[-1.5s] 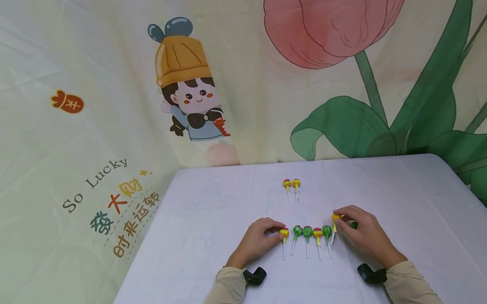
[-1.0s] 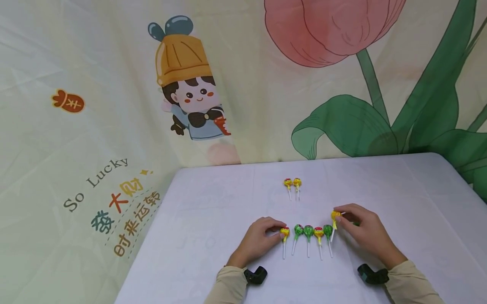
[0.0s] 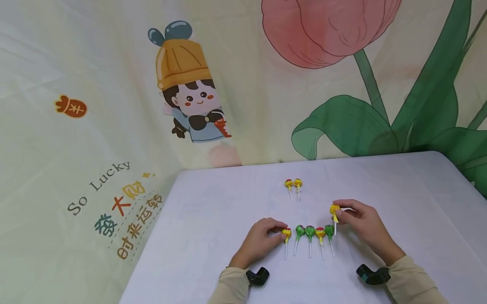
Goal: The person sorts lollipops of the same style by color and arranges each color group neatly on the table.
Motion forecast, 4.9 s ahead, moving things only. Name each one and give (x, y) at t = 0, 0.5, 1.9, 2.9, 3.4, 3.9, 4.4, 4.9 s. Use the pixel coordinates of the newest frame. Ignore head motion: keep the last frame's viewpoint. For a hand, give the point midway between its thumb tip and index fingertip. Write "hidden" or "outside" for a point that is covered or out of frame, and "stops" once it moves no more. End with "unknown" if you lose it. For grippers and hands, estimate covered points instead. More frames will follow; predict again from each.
yellow lollipop: (335, 213) (333, 209) (329, 190) (318, 182) (316, 181) (315, 180) stops
right hand: (319, 206) (315, 202) (312, 184) (303, 177) (301, 176) (301, 175) (299, 173) (296, 174)

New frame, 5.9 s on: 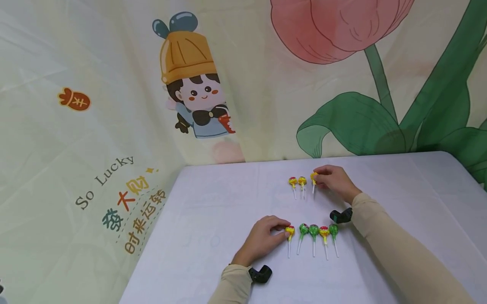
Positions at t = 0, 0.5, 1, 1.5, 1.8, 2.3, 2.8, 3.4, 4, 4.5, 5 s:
right hand: (299, 174) (298, 175) (296, 177) (295, 177) (295, 178) (296, 178) (299, 176) (298, 178) (298, 177) (301, 177) (304, 186)

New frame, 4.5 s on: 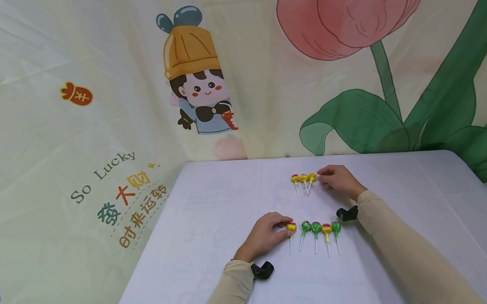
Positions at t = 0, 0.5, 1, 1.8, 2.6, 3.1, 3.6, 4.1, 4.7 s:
yellow lollipop: (291, 231) (291, 230) (292, 230) (292, 230) (290, 228) (289, 227) (287, 223) (283, 213) (282, 206)
left hand: (279, 224) (279, 224) (279, 225) (279, 225) (276, 223) (276, 222) (274, 218) (270, 208) (269, 201)
right hand: (304, 175) (306, 184) (309, 194) (310, 207) (309, 216) (308, 220) (308, 224) stops

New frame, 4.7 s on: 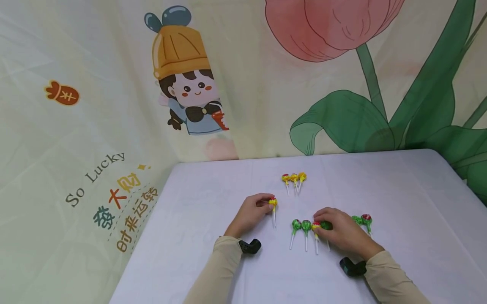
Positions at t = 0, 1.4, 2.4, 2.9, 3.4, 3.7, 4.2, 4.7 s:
yellow lollipop: (273, 205) (273, 191) (275, 184) (276, 180) stops
left hand: (261, 200) (260, 186) (262, 179) (264, 177) stops

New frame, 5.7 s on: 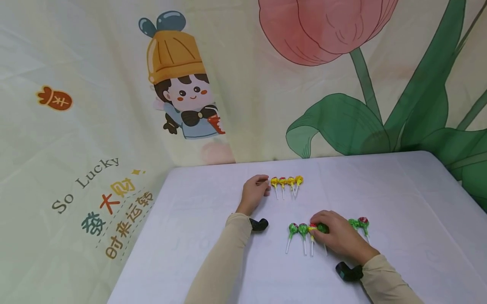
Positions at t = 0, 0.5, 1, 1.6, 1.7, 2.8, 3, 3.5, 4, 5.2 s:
yellow lollipop: (312, 231) (312, 231) (312, 229) (311, 226) (311, 226) (313, 219) stops
left hand: (256, 178) (253, 183) (253, 189) (262, 202) (263, 204) (267, 216) (269, 218) (273, 223) (275, 225) (278, 226)
right hand: (295, 226) (296, 226) (296, 223) (296, 220) (296, 220) (299, 214) stops

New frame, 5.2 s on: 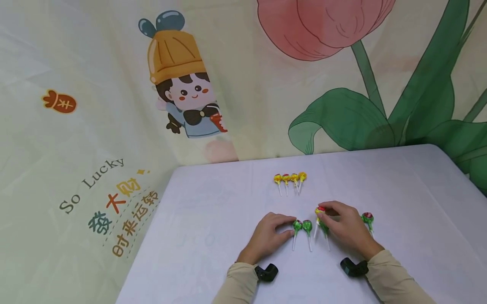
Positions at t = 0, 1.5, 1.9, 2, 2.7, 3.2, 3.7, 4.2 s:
yellow lollipop: (318, 215) (322, 203) (324, 198) (325, 197) (328, 187) (321, 180) (318, 177) (317, 176)
right hand: (304, 209) (306, 198) (308, 193) (309, 192) (313, 181) (306, 176) (304, 174) (302, 172)

